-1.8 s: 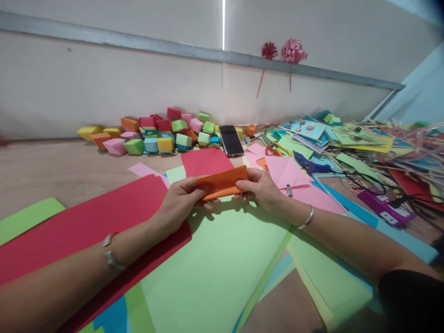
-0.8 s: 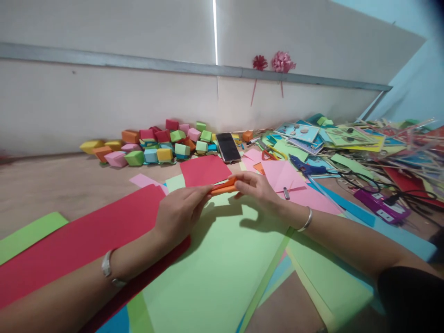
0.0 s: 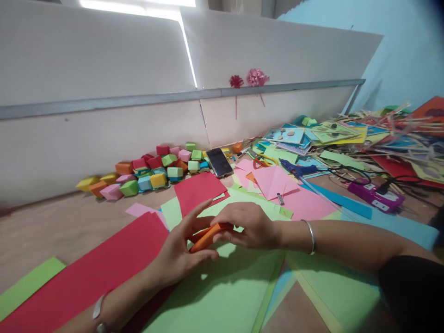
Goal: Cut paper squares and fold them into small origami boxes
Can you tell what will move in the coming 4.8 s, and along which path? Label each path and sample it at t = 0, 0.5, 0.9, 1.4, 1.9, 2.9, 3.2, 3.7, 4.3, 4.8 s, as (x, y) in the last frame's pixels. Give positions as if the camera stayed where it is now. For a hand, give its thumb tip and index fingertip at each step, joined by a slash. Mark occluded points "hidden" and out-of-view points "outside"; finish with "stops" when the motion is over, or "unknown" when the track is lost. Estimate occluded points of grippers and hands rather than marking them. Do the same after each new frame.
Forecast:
orange folded paper: (208, 237) (201, 233) (204, 231) (209, 230) (207, 224) (211, 222) (208, 218) (195, 217) (203, 225) (208, 227)
left hand: (219, 245)/(219, 206) (212, 232)/(214, 236) (210, 228)/(217, 225) (209, 246)/(218, 226) (209, 235)/(215, 212) (211, 232)/(217, 216) (209, 223)/(207, 209) (202, 217)/(212, 208) (205, 225)/(214, 219) (210, 232)/(219, 225)
right hand: (214, 239)/(211, 231) (215, 247)/(205, 230) (215, 240)/(214, 231) (217, 238)/(221, 235) (212, 235)/(216, 229) (217, 217)/(217, 216) (224, 208)/(224, 215) (217, 228)/(222, 235) (220, 222)/(205, 219) (213, 226)/(217, 229)

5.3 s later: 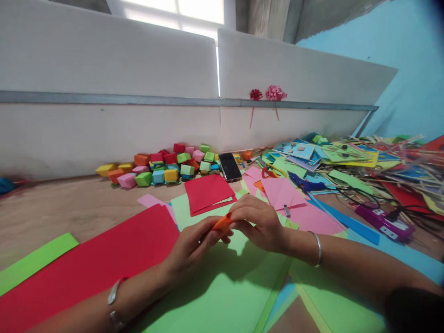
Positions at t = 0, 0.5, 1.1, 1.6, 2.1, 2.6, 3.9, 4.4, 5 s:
orange folded paper: (222, 225) (222, 227) (220, 232) (222, 234) (222, 232) (221, 234) (217, 218) (214, 218) (222, 224)
left hand: (220, 230)/(228, 229) (218, 228)/(223, 225) (218, 232)/(219, 234) (219, 236)/(222, 239) (212, 235)/(218, 238) (215, 232)/(218, 238) (221, 230)/(235, 235) (223, 230)/(230, 220) (218, 237)/(230, 218)
right hand: (231, 225)/(228, 226) (227, 232)/(225, 233) (223, 237)/(223, 238) (226, 235)/(223, 244) (222, 236)/(223, 234) (222, 238)/(224, 240) (233, 231)/(230, 235) (225, 245)/(219, 242) (228, 221)/(230, 222)

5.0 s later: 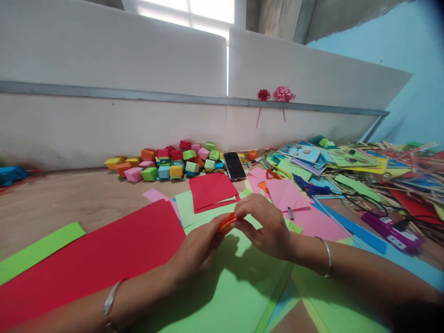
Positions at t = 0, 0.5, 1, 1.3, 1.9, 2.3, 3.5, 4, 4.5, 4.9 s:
orange folded paper: (227, 223) (230, 231) (228, 219) (224, 226) (228, 226) (229, 221) (227, 226) (229, 225) (234, 222) (236, 221)
left hand: (222, 235)/(235, 217) (228, 234)/(236, 235) (214, 219)/(221, 219) (210, 223)/(223, 223) (219, 224)/(225, 227) (218, 218)/(217, 225) (222, 228)/(224, 238) (224, 252)/(224, 240) (218, 263)/(198, 259) (233, 257)/(227, 224)
right hand: (233, 220)/(235, 221) (235, 218)/(234, 223) (239, 207)/(240, 211) (234, 216)/(235, 222) (228, 221)/(233, 227) (240, 216)/(239, 217) (238, 220)/(239, 226) (257, 242)/(259, 252) (262, 243)/(264, 254) (257, 242)/(261, 249)

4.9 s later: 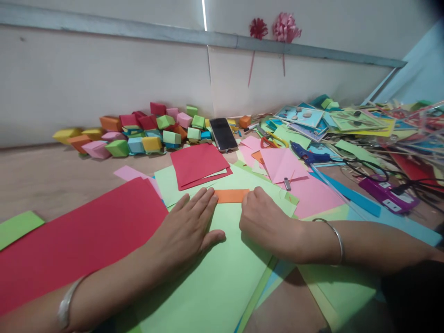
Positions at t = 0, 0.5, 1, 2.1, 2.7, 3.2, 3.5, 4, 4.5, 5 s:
orange folded paper: (228, 196) (217, 195) (228, 195) (226, 219) (220, 216) (218, 204) (215, 212) (213, 211) (210, 215) (210, 220)
left hand: (226, 233)/(218, 199) (228, 240)/(216, 199) (225, 237)/(216, 200) (221, 221)/(220, 220) (219, 216)/(217, 201) (216, 208)/(213, 192) (202, 196)/(205, 182) (199, 197)/(207, 191) (210, 204)/(203, 176) (217, 213)/(211, 184)
right hand: (251, 216)/(256, 221) (218, 241)/(216, 194) (241, 211)/(255, 212) (239, 214)/(238, 212) (243, 198)/(229, 203) (231, 209)/(216, 191) (232, 206)/(210, 178) (231, 196)/(234, 190) (225, 199)/(222, 184) (223, 201)/(222, 202)

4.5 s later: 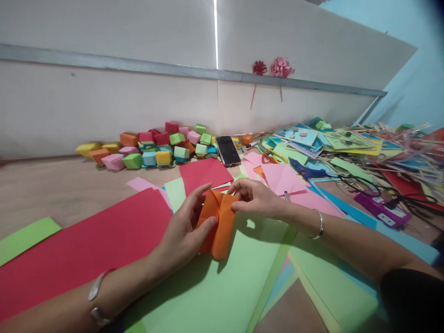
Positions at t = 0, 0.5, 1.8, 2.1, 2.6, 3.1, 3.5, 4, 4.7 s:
orange folded paper: (217, 223) (217, 229) (216, 272) (208, 260) (205, 243) (200, 215) (207, 214) (214, 222) (222, 225)
left hand: (218, 212)/(212, 187) (223, 222)/(218, 194) (230, 223)/(224, 229) (227, 215)/(219, 223) (216, 198)/(207, 204) (200, 183)/(195, 188) (202, 184)/(201, 185) (216, 208)/(210, 193) (205, 230)/(213, 235)
right hand: (231, 208)/(229, 195) (229, 210)/(228, 212) (224, 238)/(241, 236) (215, 232)/(229, 248) (221, 241)/(231, 252) (223, 220)/(222, 210) (235, 210)/(228, 205) (234, 212)/(231, 207) (235, 216)/(234, 222)

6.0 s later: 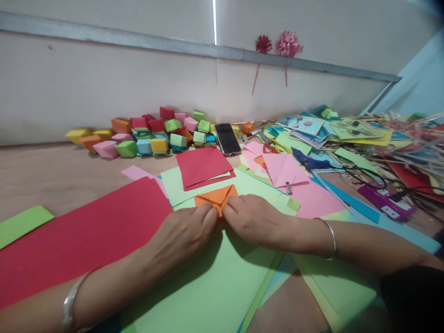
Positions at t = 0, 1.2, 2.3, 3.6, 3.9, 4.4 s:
orange folded paper: (217, 203) (220, 203) (218, 207) (216, 188) (218, 185) (218, 184)
left hand: (207, 217)/(206, 227) (209, 204)/(210, 202) (211, 204)/(211, 197) (208, 193)/(201, 179) (211, 190)/(209, 191) (212, 190)/(209, 194)
right hand: (231, 214)/(231, 219) (227, 202)/(234, 198) (228, 204)/(226, 201) (230, 189)/(234, 186) (231, 185)/(234, 182) (231, 187)/(231, 180)

